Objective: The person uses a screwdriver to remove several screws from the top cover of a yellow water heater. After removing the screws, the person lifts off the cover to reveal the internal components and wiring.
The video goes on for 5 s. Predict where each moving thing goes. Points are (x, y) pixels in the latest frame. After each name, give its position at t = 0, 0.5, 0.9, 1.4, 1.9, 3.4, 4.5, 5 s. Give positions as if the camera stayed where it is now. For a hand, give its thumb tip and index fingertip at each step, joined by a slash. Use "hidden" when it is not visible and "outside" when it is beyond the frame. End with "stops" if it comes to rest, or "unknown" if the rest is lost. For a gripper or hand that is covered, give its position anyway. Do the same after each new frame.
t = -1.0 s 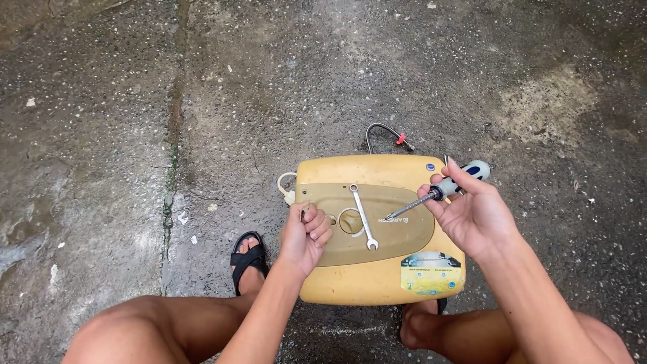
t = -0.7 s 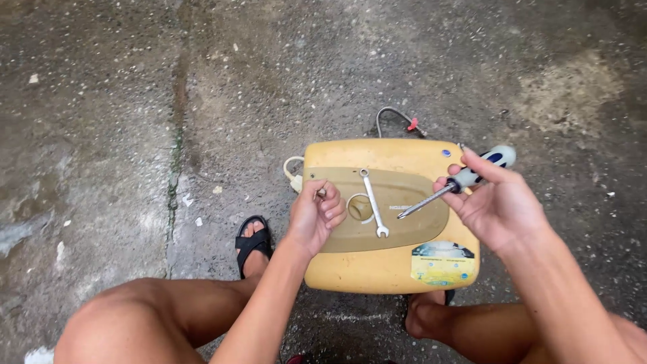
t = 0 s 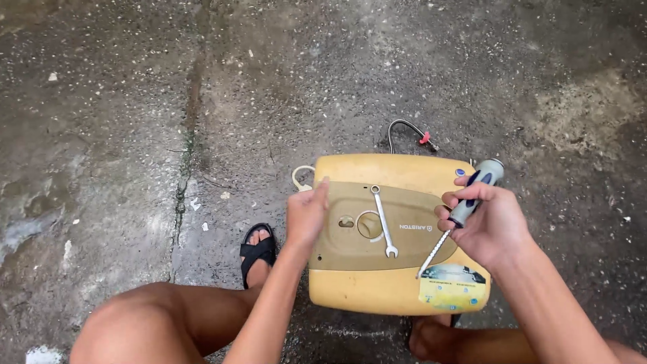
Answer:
grey and blue screwdriver: (462, 212) (388, 217) (381, 204) (406, 200) (444, 224) (500, 205) (447, 208) (452, 213)
silver combination wrench: (383, 221) (383, 221) (389, 237) (416, 243) hidden (478, 238) (435, 249) (441, 250)
tan water heater cover: (382, 226) (382, 226) (382, 226) (382, 226) (382, 226) (206, 154) (262, 217) (264, 221)
left hand: (326, 180)/(323, 210) (357, 224)/(340, 224) (328, 215)/(333, 219) (288, 212)/(291, 225) (299, 213)/(309, 227) (179, 176)/(176, 182) (287, 257)/(267, 262) (246, 240)/(254, 245)
right hand: (461, 200)/(463, 185) (393, 231)/(391, 220) (382, 215)/(390, 211) (392, 211)/(405, 208) (426, 229)/(449, 220) (459, 181)/(466, 176) (410, 202)/(410, 196) (419, 206)/(413, 207)

